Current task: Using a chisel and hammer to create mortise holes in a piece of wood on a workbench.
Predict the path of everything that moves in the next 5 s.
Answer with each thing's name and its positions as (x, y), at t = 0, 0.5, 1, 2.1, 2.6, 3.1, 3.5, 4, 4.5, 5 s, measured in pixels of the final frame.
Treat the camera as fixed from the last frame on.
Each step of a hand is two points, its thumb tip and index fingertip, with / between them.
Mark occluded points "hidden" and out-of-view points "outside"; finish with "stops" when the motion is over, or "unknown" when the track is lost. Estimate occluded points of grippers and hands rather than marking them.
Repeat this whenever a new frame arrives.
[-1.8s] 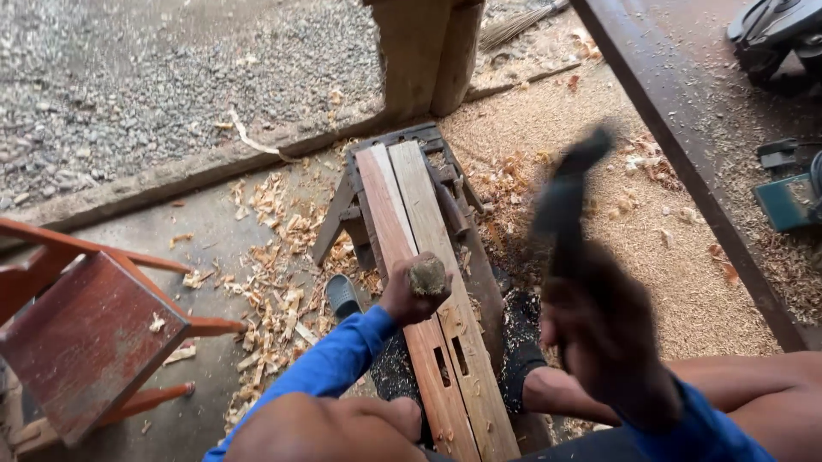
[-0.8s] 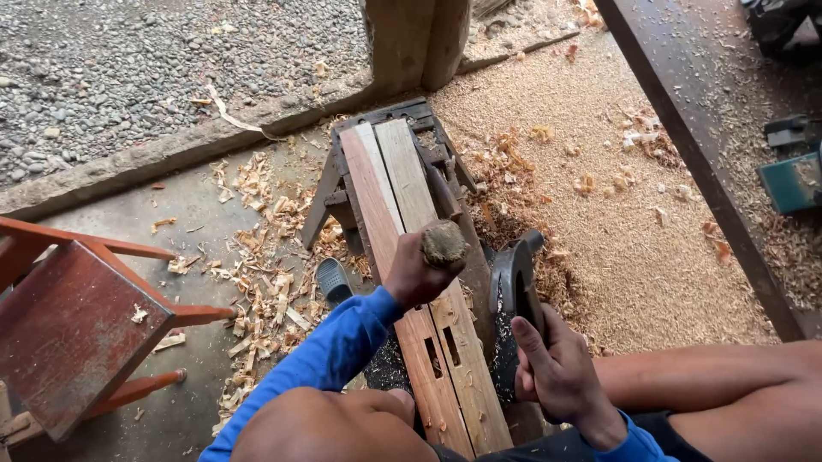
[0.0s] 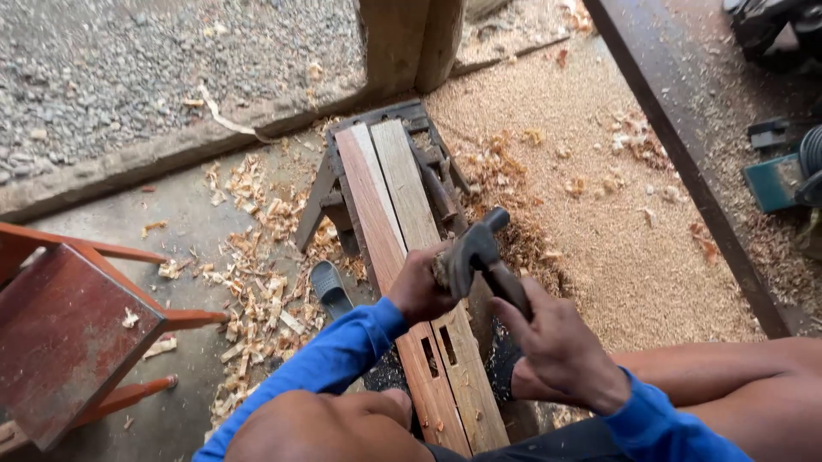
claw hammer with black handle: (501, 280) (501, 292) (489, 300) (539, 333) (541, 336) (537, 322) (523, 313) (506, 309) (616, 259) (634, 330)
wide chisel with frayed wooden handle: (439, 275) (438, 286) (430, 304) (417, 246) (378, 264) (388, 259) (403, 271) (407, 280) (415, 280) (421, 276)
left hand: (470, 285)/(468, 267) (465, 292)/(464, 269) (460, 307)/(455, 288) (447, 240)/(438, 238) (404, 268)/(395, 247) (422, 256)/(411, 245) (432, 268)/(423, 261) (436, 275)/(424, 263) (442, 281)/(434, 266) (448, 277)/(440, 260)
right hand: (498, 307)/(514, 309) (505, 313)/(517, 310) (498, 328)/(505, 304) (536, 344)/(526, 356) (542, 347)/(530, 362) (538, 337)/(525, 352) (525, 327)/(513, 342) (509, 322)/(498, 339) (495, 333)/(512, 305) (501, 395)/(517, 330)

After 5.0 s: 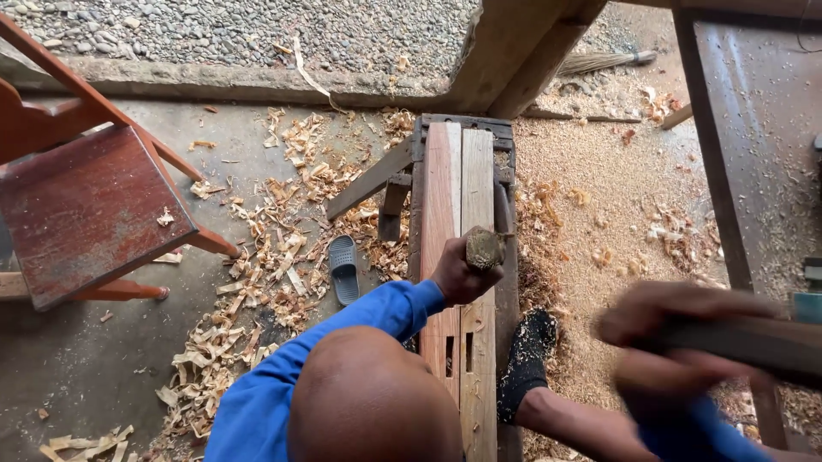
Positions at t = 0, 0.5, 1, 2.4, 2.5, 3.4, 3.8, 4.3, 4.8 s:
claw hammer with black handle: (738, 343) (567, 328) (611, 288) (608, 317) (612, 315) (604, 273) (533, 305) (656, 313) (570, 296)
wide chisel with frayed wooden handle: (478, 257) (450, 267) (490, 226) (507, 269) (497, 238) (467, 274) (482, 271) (437, 268) (485, 282)
left hand: (504, 266)/(501, 249) (481, 269)/(466, 271) (523, 233)/(520, 224) (530, 278)/(528, 263) (529, 249)/(526, 238) (497, 285)/(487, 274) (511, 291)/(510, 266) (465, 266)/(459, 255) (508, 298)/(509, 271)
right hand: (584, 368)/(598, 321) (567, 345)/(555, 359) (618, 292)/(580, 310) (607, 329)/(584, 342) (611, 326)/(584, 339) (606, 297)/(578, 299) (548, 336)/(564, 334) (633, 345)/(620, 325) (569, 326)/(583, 316)

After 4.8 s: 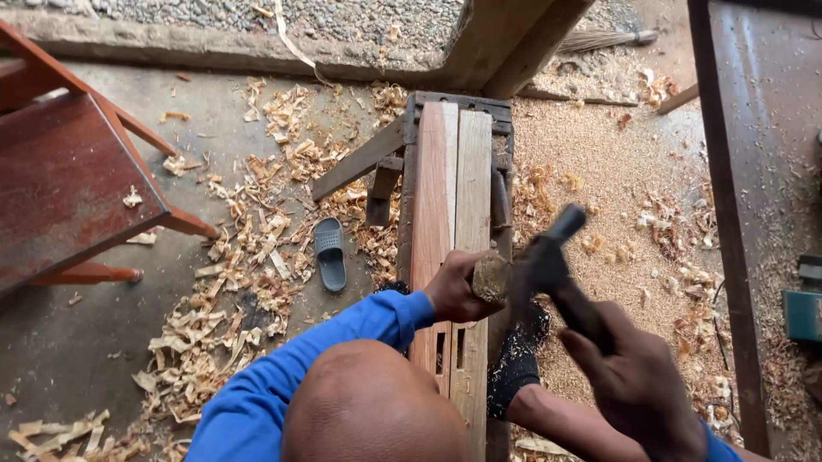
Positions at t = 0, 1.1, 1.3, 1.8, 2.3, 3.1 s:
claw hammer with black handle: (572, 302) (618, 294) (574, 331) (578, 330) (597, 329) (737, 328)
wide chisel with frayed wooden handle: (482, 282) (476, 283) (479, 278) (490, 266) (458, 252) (495, 270)
left hand: (506, 300)/(508, 272) (501, 300)/(500, 276) (504, 298)/(502, 279) (509, 281)/(510, 269) (492, 267)/(482, 246) (517, 289)/(517, 264)
right hand: (569, 335)/(584, 323) (563, 336)/(574, 323) (527, 360)/(542, 337) (574, 349)/(562, 358) (601, 345)/(575, 353) (574, 325)/(569, 312)

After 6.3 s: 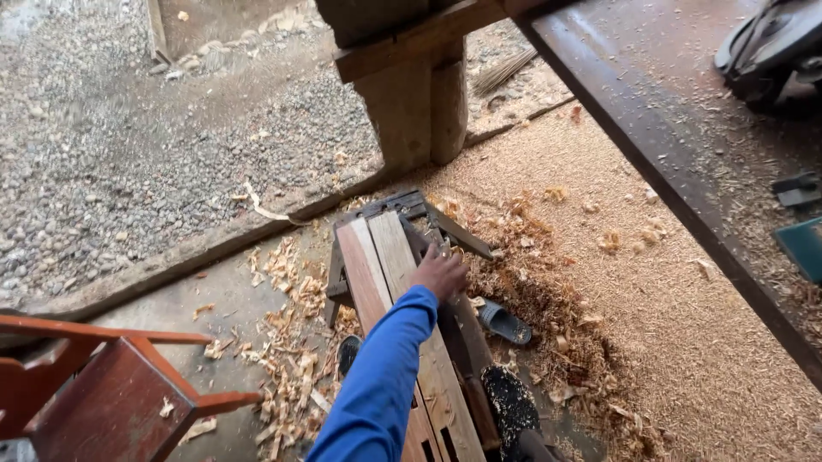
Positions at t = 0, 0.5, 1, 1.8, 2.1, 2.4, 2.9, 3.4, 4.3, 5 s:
claw hammer with black handle: hidden hidden hidden (417, 210) (431, 300) (462, 323) (423, 320) (413, 290) (422, 181) (422, 266)
narrow chisel with dark wooden handle: (438, 254) (320, 307) (374, 316) (394, 313) (404, 390) (380, 309) (378, 310) (380, 290) (396, 289) (399, 321)
left hand: (456, 278)/(461, 263) (321, 295)/(315, 283) (393, 288)/(383, 288) (407, 290)/(401, 283) (435, 360)/(428, 373) (397, 285)/(393, 293) (392, 295)/(393, 294) (397, 267)/(390, 259) (410, 269)/(406, 272) (421, 305)/(419, 311)

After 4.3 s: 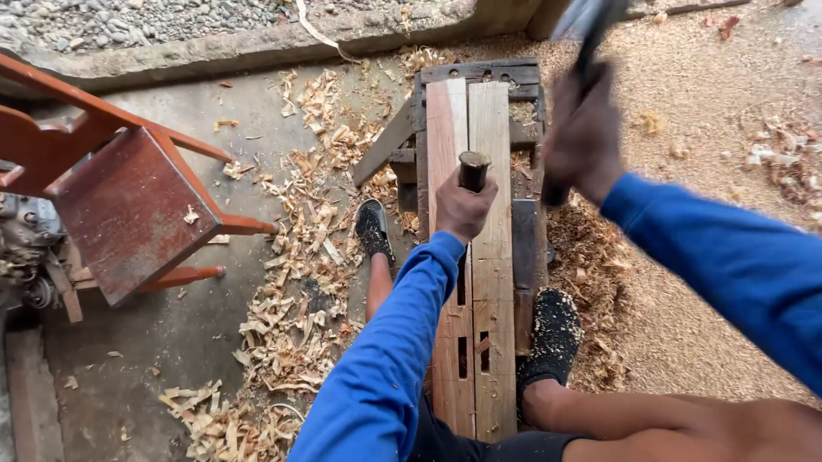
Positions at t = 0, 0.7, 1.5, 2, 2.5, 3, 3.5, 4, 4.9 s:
claw hammer with black handle: (581, 77) (517, 186) (532, 140) (518, 137) (523, 115) (513, 87) (496, 166) (542, 232) outside
narrow chisel with dark wooden handle: (469, 199) (468, 239) (466, 201) (467, 196) (470, 197) (463, 208) (455, 242) (422, 253) (432, 275)
left hand: (494, 181)/(483, 181) (497, 228)/(487, 232) (494, 179)/(486, 175) (492, 175)/(482, 178) (496, 183)/(485, 185) (487, 201)/(480, 206) (484, 237)/(473, 240) (461, 228)/(450, 240) (461, 261)/(452, 262)
right hand: (553, 89)/(562, 90) (519, 212)/(523, 204) (504, 157)/(524, 152) (505, 145)/(528, 147) (508, 124)/(530, 132) (506, 125)/(520, 116) (482, 193)/(510, 199) (528, 242)/(542, 249) (779, 382)/(797, 336)

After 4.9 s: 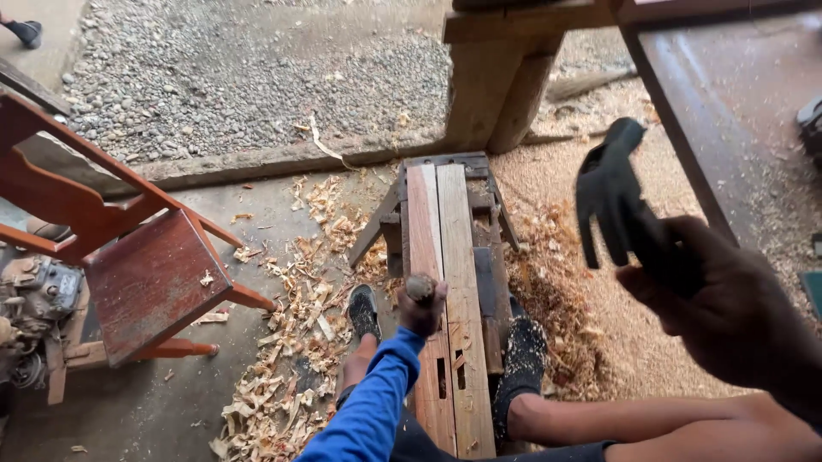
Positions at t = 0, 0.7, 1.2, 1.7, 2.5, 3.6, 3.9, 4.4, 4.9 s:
claw hammer with black handle: (649, 237) (501, 280) (664, 389) (665, 401) (686, 419) (624, 402) (560, 344) (559, 400) (558, 395)
narrow chisel with dark wooden handle: (421, 298) (425, 279) (440, 378) (416, 318) (470, 308) (462, 306) (415, 260) (442, 377) (421, 326)
left hand: (444, 284)/(438, 287) (448, 276)/(438, 277) (466, 364)/(449, 356) (439, 335)/(443, 322) (506, 310)/(489, 305) (494, 311)/(479, 303) (429, 253)/(425, 264) (448, 423)/(460, 421) (453, 322)/(441, 320)
right hand: (630, 274)/(638, 250) (501, 307)/(523, 299) (647, 410)/(639, 401) (654, 423)/(632, 419) (677, 437)/(648, 412) (524, 354)/(540, 342) (538, 365)/(541, 372) (556, 398)/(538, 406) (556, 393)/(536, 396)

